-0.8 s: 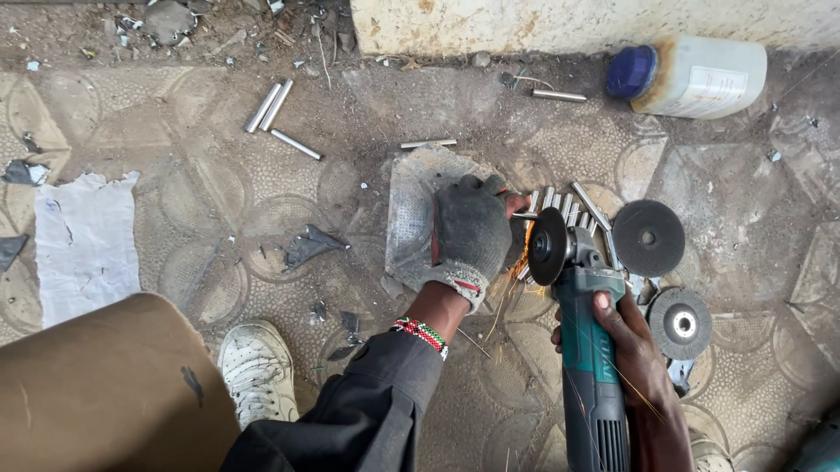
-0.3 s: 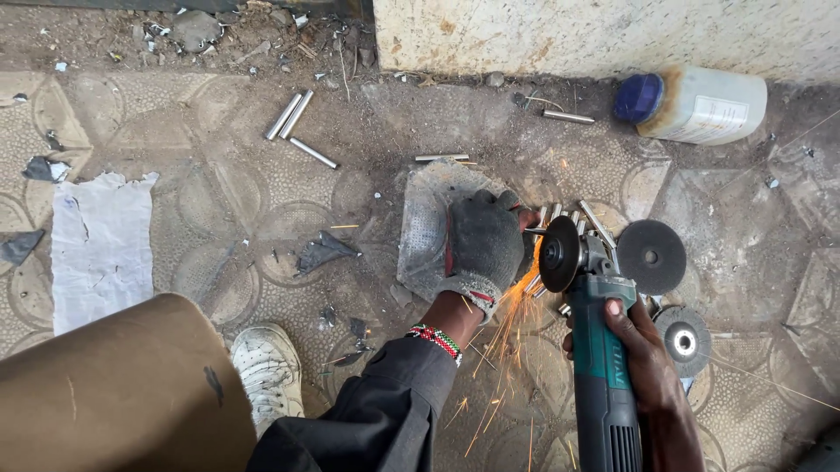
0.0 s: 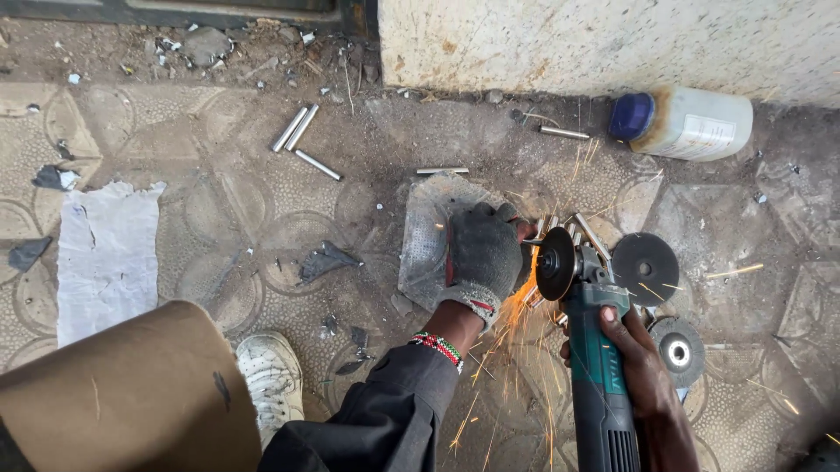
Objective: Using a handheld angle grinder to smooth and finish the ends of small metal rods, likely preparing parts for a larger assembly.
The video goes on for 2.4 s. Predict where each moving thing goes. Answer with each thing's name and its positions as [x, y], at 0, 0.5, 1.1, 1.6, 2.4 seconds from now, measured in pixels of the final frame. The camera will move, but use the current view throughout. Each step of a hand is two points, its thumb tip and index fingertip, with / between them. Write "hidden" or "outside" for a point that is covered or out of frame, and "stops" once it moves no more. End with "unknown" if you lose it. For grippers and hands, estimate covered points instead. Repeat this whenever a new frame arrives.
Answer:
left hand: [524, 249]/[530, 236] [509, 238]/[526, 233] [512, 245]/[529, 237] [512, 256]/[527, 241] [502, 235]/[524, 235]
right hand: [604, 311]/[589, 299] [604, 318]/[591, 298] [604, 315]/[589, 299] [606, 309]/[591, 295] [625, 321]/[609, 302]

